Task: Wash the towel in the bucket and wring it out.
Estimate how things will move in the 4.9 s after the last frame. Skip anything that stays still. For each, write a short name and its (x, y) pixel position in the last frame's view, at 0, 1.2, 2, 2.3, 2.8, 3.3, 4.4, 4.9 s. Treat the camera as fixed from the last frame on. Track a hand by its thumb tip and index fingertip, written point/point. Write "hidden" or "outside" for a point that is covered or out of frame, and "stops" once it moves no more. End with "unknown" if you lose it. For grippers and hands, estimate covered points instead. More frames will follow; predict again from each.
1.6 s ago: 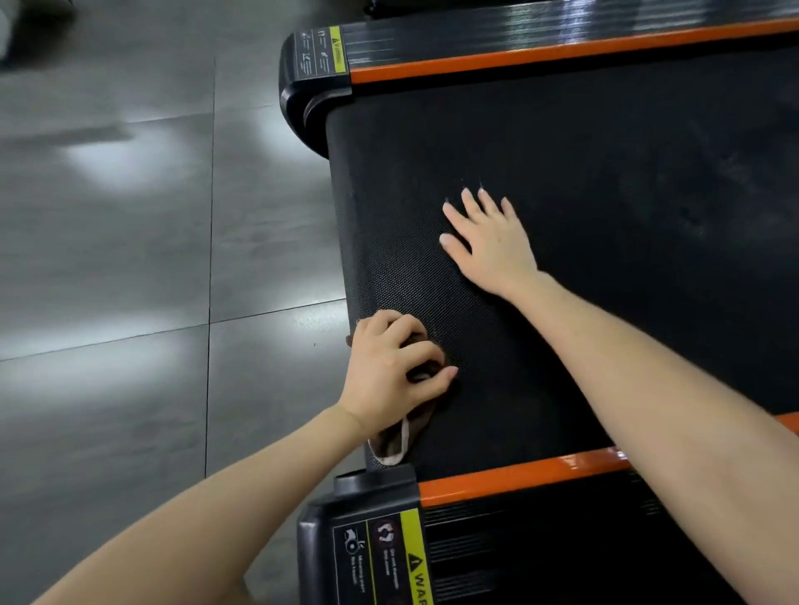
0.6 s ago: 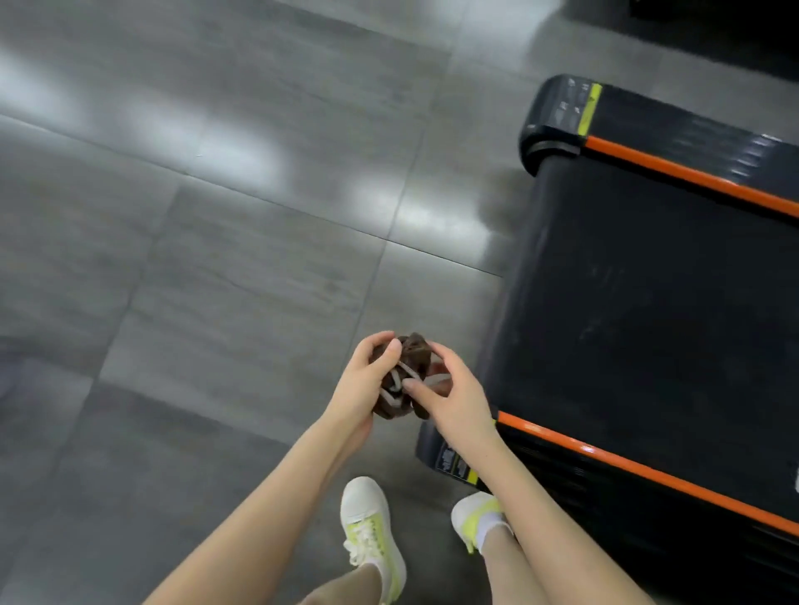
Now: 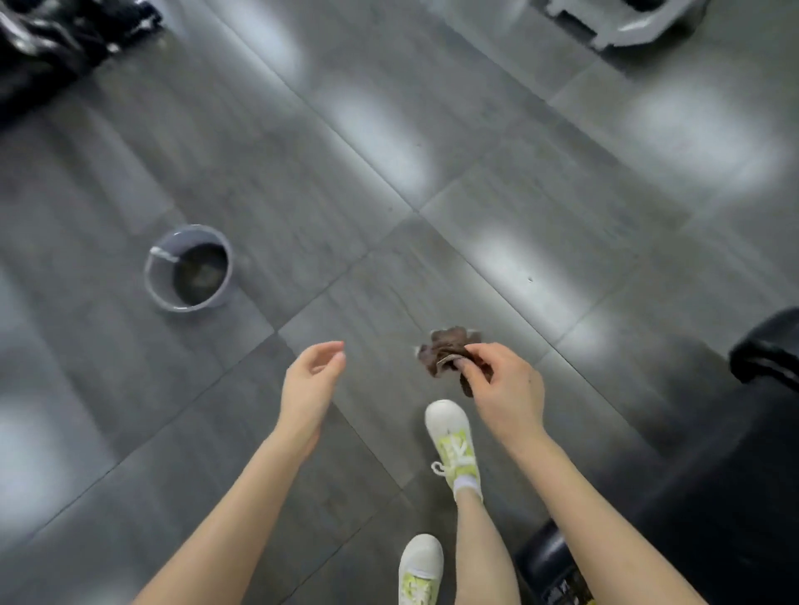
brown towel with white trim: (449, 354) (166, 246) (195, 272) (191, 270) (178, 269) (186, 276) (178, 259) (180, 262)
left hand: (345, 355)/(349, 344) (124, 270)/(125, 263) (174, 274)/(173, 268) (163, 269)/(177, 267) (160, 270)/(178, 267) (158, 275)/(173, 273) (148, 247)/(172, 249) (154, 253)/(169, 258)
right hand: (457, 354)/(459, 352) (175, 240)/(172, 236) (205, 273)/(185, 262) (187, 261)/(181, 261) (169, 263)/(173, 269) (202, 273)/(193, 265) (184, 251)/(177, 265) (179, 247)/(181, 263)

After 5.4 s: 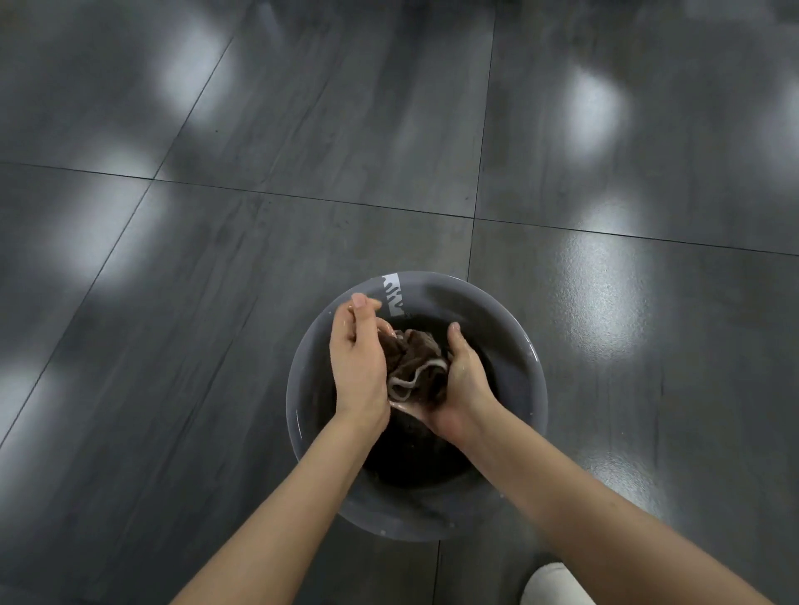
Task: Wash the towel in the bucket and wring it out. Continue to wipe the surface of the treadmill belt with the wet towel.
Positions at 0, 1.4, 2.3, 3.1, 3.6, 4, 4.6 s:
left hand: (359, 293)/(390, 312) (394, 318)/(404, 326) unknown
right hand: (451, 325)/(403, 338) (443, 356)/(439, 354) unknown

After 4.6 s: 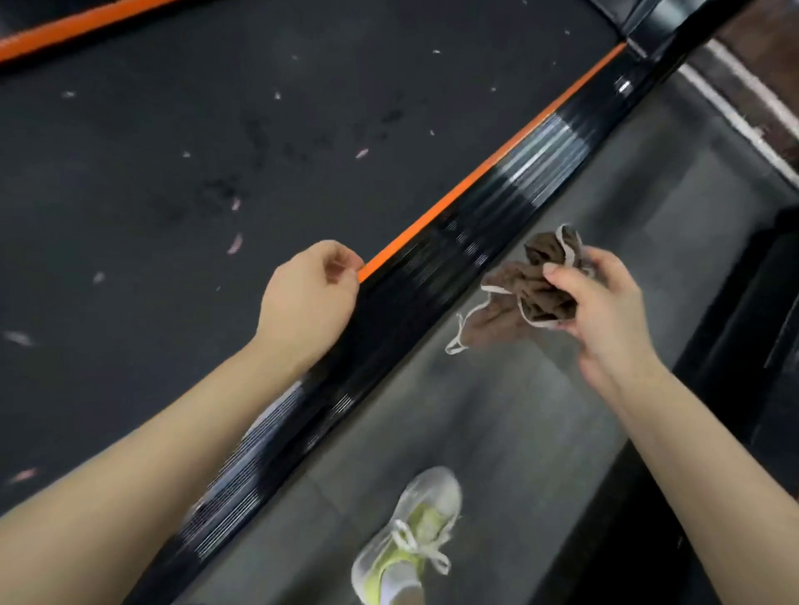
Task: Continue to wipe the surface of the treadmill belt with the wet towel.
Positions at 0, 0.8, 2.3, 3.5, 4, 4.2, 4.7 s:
brown towel with white trim: (527, 293) (571, 59) (580, 39) (569, 14) (578, 38) (571, 16) (571, 18)
left hand: (346, 262)/(362, 261) (489, 63)/(490, 57) (533, 41)/(515, 40) stops
right hand: (544, 266)/(561, 248) (574, 31)/(589, 14) (575, 37)/(570, 31) (560, 14)/(556, 3) (576, 53)/(566, 40) (566, 2)/outside (570, 2)/(569, 8)

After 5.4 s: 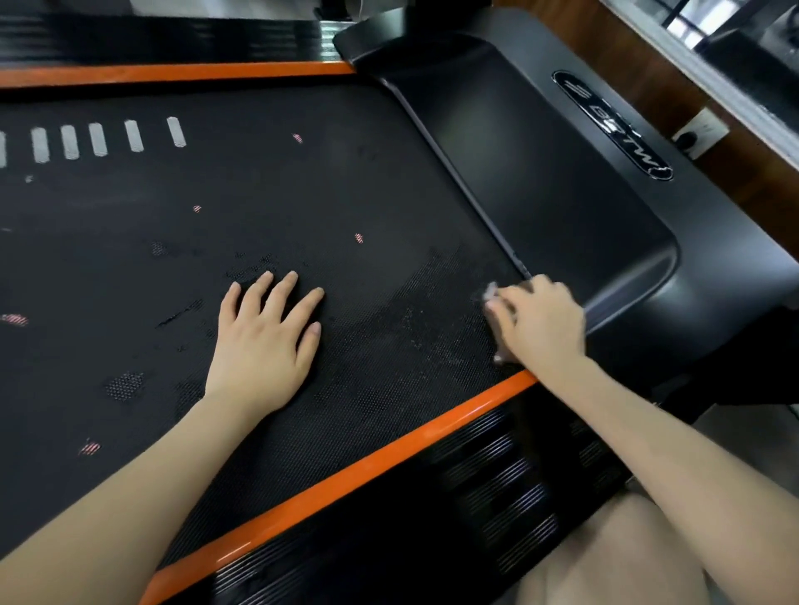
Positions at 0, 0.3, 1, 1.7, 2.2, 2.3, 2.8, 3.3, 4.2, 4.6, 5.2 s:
brown towel with white trim: (499, 321) (485, 283) (445, 218) (396, 196) (342, 245) (329, 257) (362, 279) (431, 207) (315, 156) (321, 167) (301, 147)
left hand: (314, 322)/(310, 296) (309, 302)/(300, 285) (298, 226)/(293, 209) (291, 223)/(292, 204) (290, 221)/(292, 204) (289, 223)/(291, 206) (289, 224)/(291, 206) (271, 187)/(261, 171) (272, 181)/(254, 165) (269, 186)/(253, 176) (267, 185)/(253, 175)
right hand: (486, 297)/(501, 302) (478, 247)/(490, 256) (417, 231)/(439, 215) (388, 187)/(407, 191) (350, 195)/(366, 200) (318, 268)/(328, 269) (354, 290)/(358, 289) (431, 190)/(438, 203) (313, 160)/(319, 139) (304, 153)/(310, 154) (280, 120)/(281, 123)

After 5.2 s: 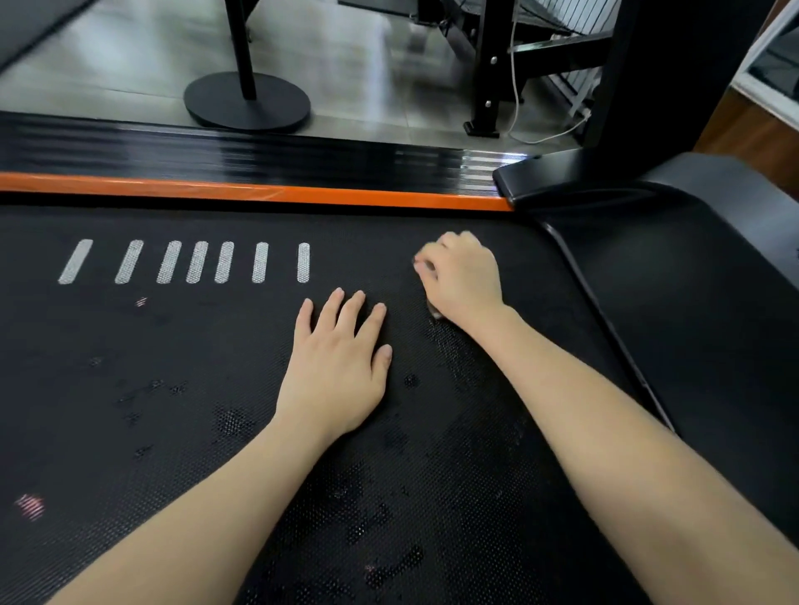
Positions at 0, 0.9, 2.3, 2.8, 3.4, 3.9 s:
brown towel with white trim: (433, 289) (528, 280) (511, 262) (540, 336) (413, 534) outside
left hand: (385, 344)/(371, 316) (384, 345)/(369, 316) (380, 347)/(369, 319) (386, 345)/(372, 313) (343, 357)/(348, 317) outside/(162, 516)
right hand: (418, 259)/(418, 258) (525, 255)/(527, 259) (520, 245)/(534, 243) (556, 310)/(570, 308) (402, 545)/(439, 501) outside

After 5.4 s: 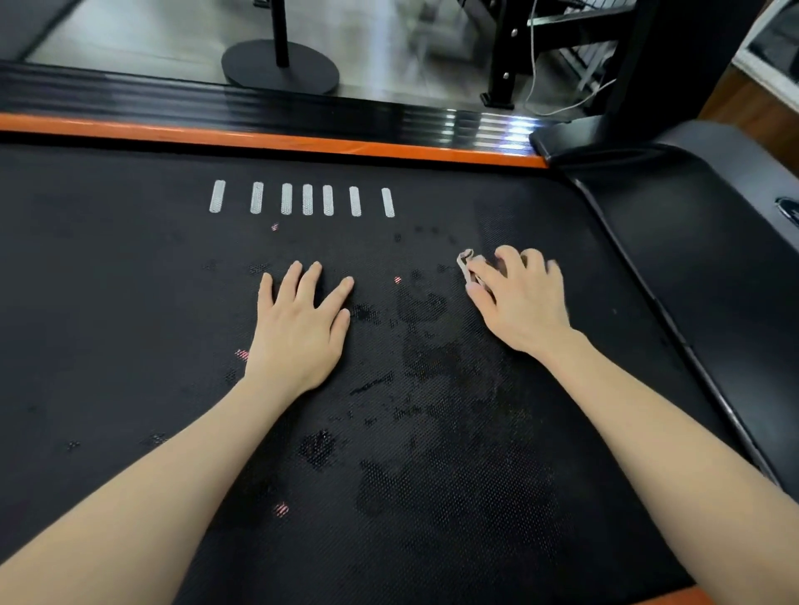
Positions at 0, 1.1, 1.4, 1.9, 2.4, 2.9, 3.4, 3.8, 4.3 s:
brown towel with white trim: (476, 269) (380, 336) (404, 234) (394, 264) (471, 303) (472, 217) (434, 212) (379, 177) (371, 229)
left hand: (344, 308)/(342, 283) (343, 308)/(336, 282) (343, 307)/(320, 279) (342, 306)/(323, 273) (341, 309)/(321, 281) (337, 246)/(329, 225) (335, 248)/(328, 227) (334, 247)/(329, 225) (334, 245)/(330, 215)
right hand: (473, 282)/(484, 261) (380, 345)/(391, 340) (398, 231)/(413, 234) (384, 270)/(401, 269) (464, 306)/(477, 304) (467, 208)/(480, 212) (431, 211)/(440, 212) (377, 174)/(385, 168) (355, 235)/(375, 232)

